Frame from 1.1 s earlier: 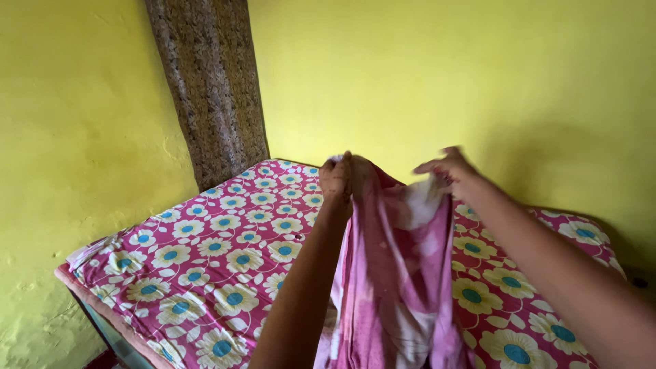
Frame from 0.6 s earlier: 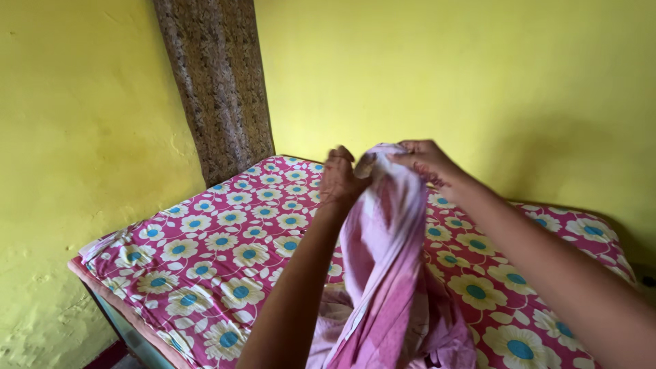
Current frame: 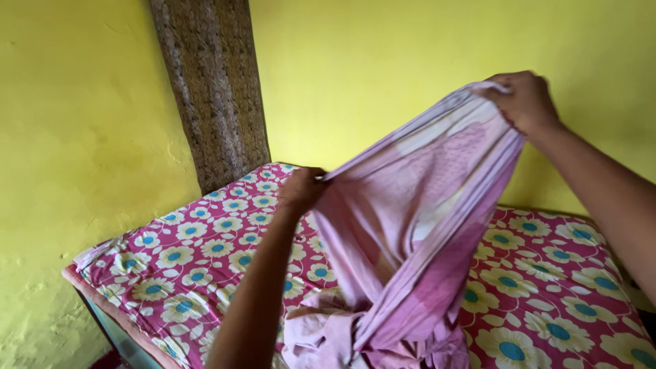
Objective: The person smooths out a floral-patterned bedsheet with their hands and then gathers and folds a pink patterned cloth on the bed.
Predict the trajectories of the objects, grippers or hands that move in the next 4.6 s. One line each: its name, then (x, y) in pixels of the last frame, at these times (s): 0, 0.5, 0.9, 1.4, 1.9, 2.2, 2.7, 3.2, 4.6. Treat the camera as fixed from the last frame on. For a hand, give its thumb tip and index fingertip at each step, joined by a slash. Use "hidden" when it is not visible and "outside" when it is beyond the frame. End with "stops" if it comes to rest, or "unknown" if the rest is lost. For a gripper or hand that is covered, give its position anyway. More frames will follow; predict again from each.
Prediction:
pink patterned cloth: (405, 241) (388, 219) (377, 271) (384, 265) (373, 240) (386, 221) (370, 240) (381, 270) (401, 231)
left hand: (330, 178)/(327, 180) (204, 191)/(207, 193) (318, 165)/(317, 168) (384, 187)/(366, 152) (304, 132)/(305, 137) (237, 124)/(237, 138) (208, 163)/(204, 179) (323, 199)/(314, 196) (211, 146)/(206, 148)
right hand: (476, 91)/(484, 92) (540, 72)/(558, 85) (403, 154)/(406, 132) (387, 168)/(372, 148) (468, 152)/(463, 132) (525, 125)/(528, 95) (503, 114)/(504, 118) (437, 163)/(427, 156) (488, 142)/(490, 127)

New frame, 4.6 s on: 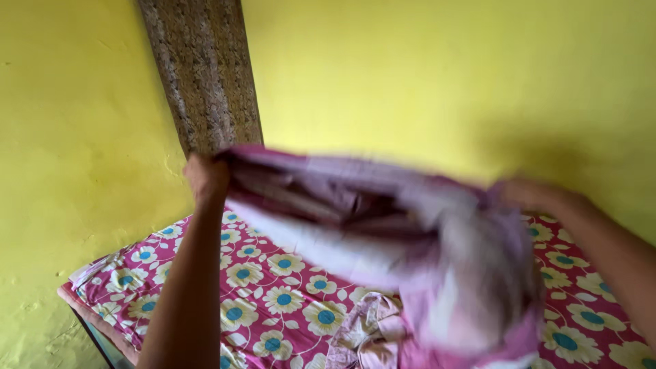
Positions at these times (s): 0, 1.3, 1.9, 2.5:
pink patterned cloth: (415, 251) (425, 330) outside outside
left hand: (221, 161)/(216, 163) (314, 227)/(314, 230) (377, 329)/(390, 298) outside/(409, 362)
right hand: (509, 157)/(511, 141) (516, 207)/(513, 198) (447, 331)/(434, 308) outside

